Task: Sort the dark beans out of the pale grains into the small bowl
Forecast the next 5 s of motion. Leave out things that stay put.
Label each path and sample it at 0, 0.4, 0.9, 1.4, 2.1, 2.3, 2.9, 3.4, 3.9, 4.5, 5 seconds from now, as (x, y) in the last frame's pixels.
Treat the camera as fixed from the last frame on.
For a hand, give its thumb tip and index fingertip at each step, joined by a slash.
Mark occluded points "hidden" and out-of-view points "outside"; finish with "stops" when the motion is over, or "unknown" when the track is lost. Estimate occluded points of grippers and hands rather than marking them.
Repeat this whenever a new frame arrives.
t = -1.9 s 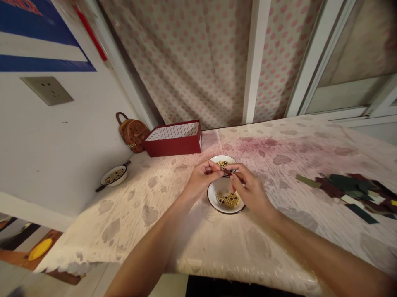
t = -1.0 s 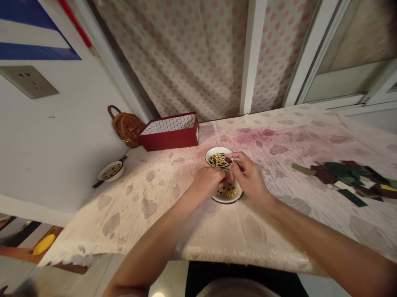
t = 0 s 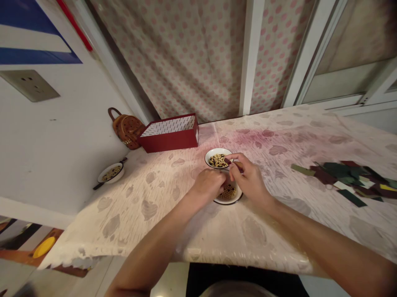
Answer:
left hand: (220, 184)/(225, 188) (220, 185)/(223, 187) (223, 166)/(219, 161) (224, 166)/(219, 158) (215, 168)/(220, 166) (220, 183)/(226, 183) (222, 187)/(227, 186) (221, 172)/(222, 168) (223, 166)/(216, 159) (216, 160)/(213, 156) (242, 176)/(235, 152)

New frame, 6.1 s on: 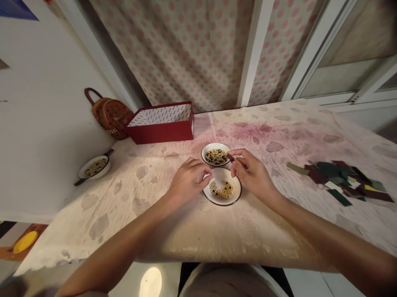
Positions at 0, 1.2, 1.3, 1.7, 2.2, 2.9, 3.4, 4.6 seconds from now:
small dark red strip: (231, 158) (235, 167) (235, 166) (234, 168) (232, 166) (231, 160) (232, 153) (225, 169)
left hand: (211, 175)/(212, 176) (213, 180)/(206, 193) (214, 179)/(206, 191) (214, 176)/(205, 186) (210, 171)/(208, 174) (222, 178)/(223, 183) (218, 180)/(223, 178) (222, 166)/(217, 163)
right hand: (234, 161)/(228, 156) (238, 169)/(232, 167) (238, 169)/(233, 166) (238, 171)/(232, 167) (235, 169)/(228, 166) (234, 164)/(229, 160) (232, 156)/(232, 157) (229, 172)/(228, 172)

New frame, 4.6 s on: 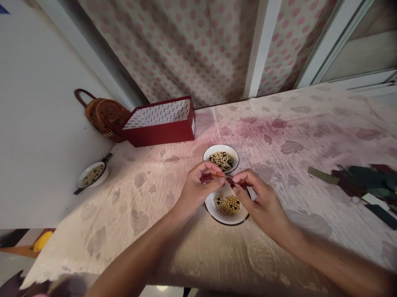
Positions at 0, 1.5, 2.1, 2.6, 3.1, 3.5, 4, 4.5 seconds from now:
small dark red strip: (230, 181) (239, 172) (237, 174) (238, 172) (231, 174) (223, 171) (232, 170) (233, 172)
right hand: (236, 184)/(234, 186) (242, 177)/(242, 177) (241, 178)/(240, 178) (241, 176)/(240, 176) (235, 178)/(235, 178) (227, 176)/(226, 175) (236, 175)/(235, 174) (237, 176)/(236, 176)

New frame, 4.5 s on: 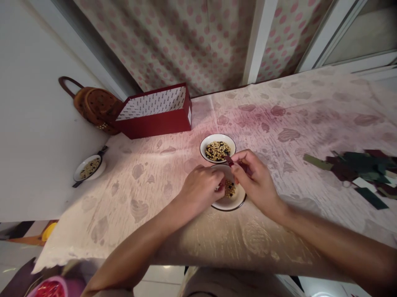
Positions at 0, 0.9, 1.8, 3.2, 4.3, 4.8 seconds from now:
small dark red strip: (230, 161) (225, 167) (230, 161) (225, 167) (234, 158) (244, 148)
left hand: (220, 184)/(218, 188) (222, 167)/(218, 156) (218, 168)/(219, 171) (223, 168)/(217, 160) (205, 146)/(210, 148) (206, 146)/(209, 145)
right hand: (233, 164)/(232, 164) (229, 171)/(228, 170) (233, 164)/(234, 165) (230, 171)/(230, 173) (237, 161)/(236, 162) (247, 150)/(247, 153)

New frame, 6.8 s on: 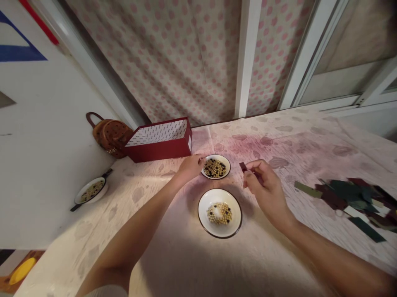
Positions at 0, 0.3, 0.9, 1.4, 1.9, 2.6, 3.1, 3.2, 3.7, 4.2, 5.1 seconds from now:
small dark red strip: (243, 167) (242, 168) (241, 167) (240, 168) (239, 170) (236, 170) (235, 172) (235, 173) (234, 174) (233, 175) (221, 191)
left hand: (204, 158)/(208, 159) (204, 168)/(208, 170) (203, 166)/(206, 172) (212, 165)/(214, 175) (223, 163)/(223, 173) (206, 168)/(207, 176) (204, 175)/(205, 172) (211, 186)/(213, 188) (218, 206)/(218, 210) (214, 205)/(219, 205) (219, 195)/(216, 187)
right hand: (245, 170)/(246, 173) (244, 171)/(244, 173) (243, 171)/(244, 173) (242, 172)/(244, 173) (241, 173)/(242, 175) (238, 174)/(239, 175) (238, 176)/(238, 177) (237, 177)/(238, 178) (236, 178)/(237, 179) (236, 179)/(236, 180) (226, 195)/(224, 196)

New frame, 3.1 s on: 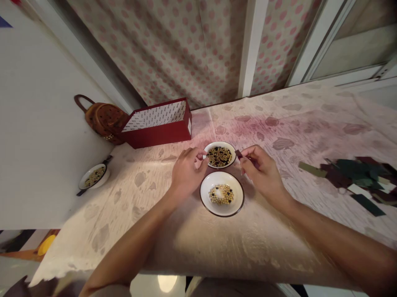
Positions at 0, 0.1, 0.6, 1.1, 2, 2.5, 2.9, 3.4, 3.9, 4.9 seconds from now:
small dark red strip: (239, 154) (238, 155) (237, 156) (236, 157) (223, 173) (224, 173) (224, 169) (229, 167) (229, 168) (227, 172)
left hand: (206, 158)/(206, 155) (213, 169)/(215, 170) (220, 188)/(220, 192) (216, 187)/(221, 187) (222, 177)/(218, 170) (221, 175)/(216, 169) (221, 176)/(219, 170) (221, 188)/(223, 192) (216, 184)/(222, 183) (215, 159)/(214, 156)
right hand: (241, 158)/(242, 159) (240, 159)/(241, 160) (239, 160)/(240, 161) (239, 160)/(239, 162) (229, 177)/(227, 178) (229, 177)/(228, 179) (231, 174)/(230, 175) (233, 170)/(233, 171) (233, 171)/(232, 172) (230, 175)/(229, 176)

